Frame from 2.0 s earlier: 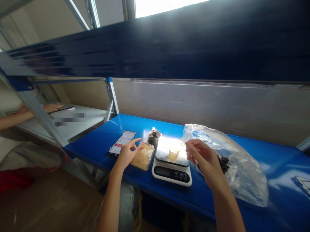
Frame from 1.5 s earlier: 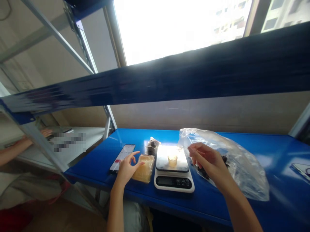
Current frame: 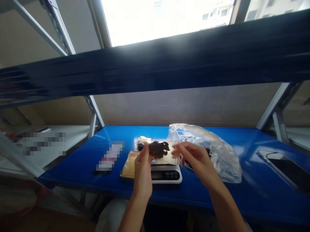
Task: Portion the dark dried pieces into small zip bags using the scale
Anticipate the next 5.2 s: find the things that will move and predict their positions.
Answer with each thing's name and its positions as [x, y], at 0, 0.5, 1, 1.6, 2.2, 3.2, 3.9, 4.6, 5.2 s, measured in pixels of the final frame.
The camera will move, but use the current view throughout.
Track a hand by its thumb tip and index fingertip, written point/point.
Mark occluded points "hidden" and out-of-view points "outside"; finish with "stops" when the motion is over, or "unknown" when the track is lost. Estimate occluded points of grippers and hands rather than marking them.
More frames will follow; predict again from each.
small clear zip bag: [161, 151] [163, 153] [163, 155] [168, 171] [172, 178] [169, 176] [167, 177] stops
left hand: [146, 142]/[154, 144] [149, 148]/[153, 149] [145, 148]/[149, 149] [159, 159]/[155, 177] [167, 163]/[168, 175] [164, 165]/[168, 170] [163, 167]/[168, 174] [163, 164]/[166, 174] [165, 162]/[165, 175]
right hand: [176, 146]/[170, 150] [177, 149]/[175, 153] [179, 154]/[177, 154] [172, 174]/[171, 166] [167, 178]/[164, 172] [166, 173]/[174, 170] [164, 176]/[172, 172] [163, 182]/[169, 172] [167, 178]/[170, 170]

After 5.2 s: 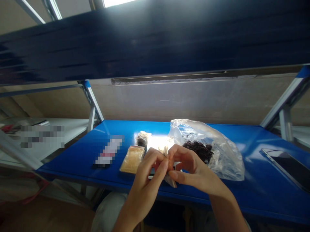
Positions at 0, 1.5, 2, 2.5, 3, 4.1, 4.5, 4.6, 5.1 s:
small clear zip bag: [170, 175] [163, 162] [162, 159] [161, 158] [167, 159] [205, 141] [206, 135] [205, 135] [201, 137]
left hand: [167, 158]/[166, 172] [162, 161]/[165, 169] [161, 156]/[164, 164] [159, 157]/[162, 166] [161, 167]/[164, 175] [194, 145]/[196, 145] [204, 127]/[204, 128] [202, 126]/[201, 129] [194, 126]/[195, 128]
right hand: [168, 176]/[172, 167] [165, 163]/[161, 163] [164, 159]/[161, 162] [163, 158]/[158, 160] [174, 151]/[170, 153] [212, 131]/[210, 129] [205, 134]/[208, 129] [205, 134]/[207, 128] [211, 133]/[208, 135]

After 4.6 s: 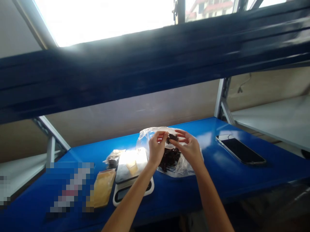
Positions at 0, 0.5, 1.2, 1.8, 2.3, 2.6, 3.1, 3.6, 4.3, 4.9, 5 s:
small clear zip bag: [172, 139] [169, 141] [173, 140] [173, 140] [168, 140] [171, 141] [173, 140] [168, 137] [173, 129] stops
left hand: [167, 131]/[168, 133] [161, 133]/[163, 134] [168, 135]/[168, 136] [167, 135]/[167, 137] [162, 134]/[162, 135] [165, 135]/[165, 136] [167, 136]/[169, 137] [163, 134]/[164, 133] [164, 134]/[167, 134] [162, 133]/[165, 134] [162, 133]/[163, 132]
right hand: [170, 138]/[174, 131] [176, 136]/[176, 137] [178, 132]/[179, 133] [178, 133]/[178, 133] [173, 136]/[175, 132] [176, 136]/[177, 129] [178, 133]/[178, 131] [172, 140]/[170, 138] [176, 134]/[177, 132] [175, 134]/[178, 130] [175, 134]/[180, 128]

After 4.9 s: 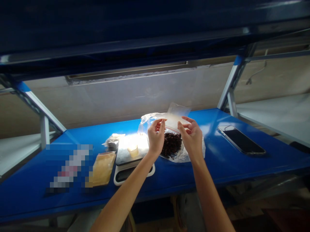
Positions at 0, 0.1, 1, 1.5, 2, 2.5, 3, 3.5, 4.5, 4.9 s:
small clear zip bag: [176, 117] [175, 118] [159, 135] [143, 163] [135, 168] [134, 172] [133, 170] [134, 179] [134, 178] [133, 172]
left hand: [164, 120]/[167, 121] [164, 120]/[165, 119] [153, 145]/[155, 141] [130, 159]/[132, 162] [114, 162]/[116, 162] [111, 167]/[113, 167] [115, 162]/[120, 162] [117, 167]/[120, 168] [126, 164]/[130, 165] [126, 159]/[128, 162]
right hand: [178, 122]/[181, 118] [178, 122]/[183, 116] [171, 132]/[170, 125] [145, 151]/[144, 155] [142, 149]/[143, 156] [140, 149]/[143, 158] [138, 149]/[140, 156] [132, 158]/[135, 158] [128, 168]/[136, 173] [130, 162]/[133, 164]

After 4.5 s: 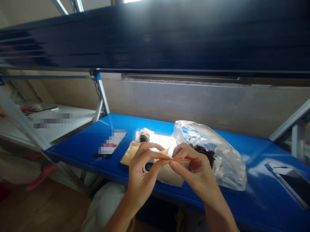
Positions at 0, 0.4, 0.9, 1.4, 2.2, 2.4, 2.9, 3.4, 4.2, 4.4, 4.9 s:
small clear zip bag: [170, 172] [168, 167] [167, 167] [170, 172] [170, 165] [169, 163] [167, 164] [166, 165] [167, 168] stops
left hand: [164, 157]/[169, 160] [163, 153]/[165, 156] [162, 153]/[162, 156] [163, 154]/[164, 158] [165, 154]/[166, 156] [165, 155]/[166, 156] [162, 153]/[165, 154] [160, 154]/[161, 158] [162, 153]/[164, 155] [163, 153]/[166, 156] [165, 155]/[166, 157]
right hand: [167, 161]/[173, 169] [167, 157]/[168, 160] [172, 154]/[172, 159] [177, 151]/[178, 159] [176, 152]/[177, 158] [175, 149]/[176, 156] [174, 152]/[175, 157] [173, 152]/[173, 156] [173, 156]/[171, 158] [170, 156]/[170, 159] [170, 156]/[172, 161]

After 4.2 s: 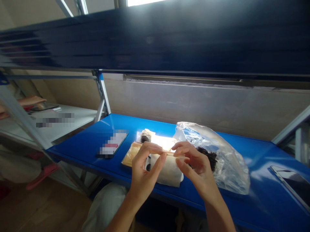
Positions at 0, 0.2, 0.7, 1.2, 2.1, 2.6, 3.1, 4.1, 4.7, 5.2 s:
small clear zip bag: [169, 169] [169, 170] [169, 170] [166, 174] [181, 172] [178, 184] [169, 167] [175, 172] [170, 171] [176, 166]
left hand: [164, 154]/[167, 156] [165, 155]/[168, 157] [167, 156]/[168, 159] [165, 155]/[169, 160] [168, 154]/[175, 160] [161, 155]/[173, 167] [162, 154]/[168, 160] [171, 161]/[170, 169] [163, 153]/[169, 153] [174, 165]/[169, 155]
right hand: [175, 158]/[174, 159] [172, 157]/[172, 160] [173, 158]/[174, 162] [169, 157]/[174, 167] [178, 150]/[178, 156] [180, 156]/[172, 160] [176, 154]/[172, 157] [173, 155]/[174, 159] [175, 158]/[170, 162] [183, 144]/[175, 156]

